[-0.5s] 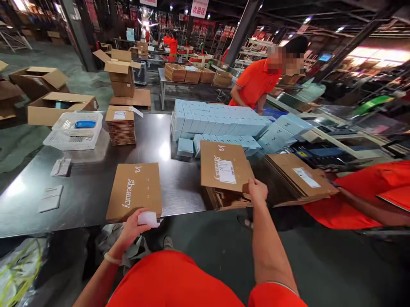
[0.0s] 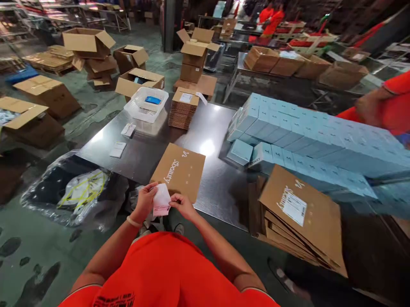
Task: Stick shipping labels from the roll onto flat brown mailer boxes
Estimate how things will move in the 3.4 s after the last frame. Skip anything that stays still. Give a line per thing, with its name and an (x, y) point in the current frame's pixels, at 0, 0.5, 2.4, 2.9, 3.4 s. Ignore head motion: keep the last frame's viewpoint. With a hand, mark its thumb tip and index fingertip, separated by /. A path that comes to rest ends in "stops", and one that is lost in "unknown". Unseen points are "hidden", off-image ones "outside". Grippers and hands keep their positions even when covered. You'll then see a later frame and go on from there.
flat brown mailer box: (180, 173) (180, 173) (314, 213) (309, 213) (309, 213)
white label strip with backing paper: (161, 200) (160, 210) (177, 205) (161, 205) (164, 210)
white shipping label: (161, 195) (155, 197) (307, 205) (303, 208) (303, 208)
right hand: (166, 202)/(171, 205) (161, 197)/(163, 196) (266, 201)/(278, 198) (165, 195)/(167, 194) (167, 198)/(167, 199)

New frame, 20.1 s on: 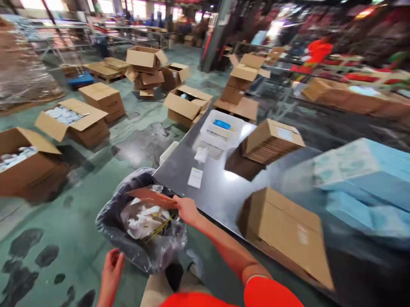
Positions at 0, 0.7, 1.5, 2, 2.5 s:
left hand: (126, 253)/(118, 253) (253, 222)/(236, 211) outside outside outside
right hand: (178, 206)/(174, 205) (295, 270)/(286, 247) outside outside outside

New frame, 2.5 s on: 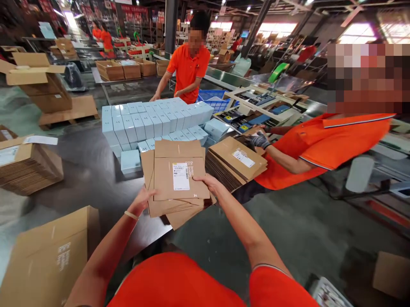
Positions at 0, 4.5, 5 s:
stack of unlabeled brown mailer boxes: (48, 260) (48, 260) (24, 278)
right hand: (192, 180)/(191, 175) (115, 232)/(118, 236) (60, 255)/(72, 250)

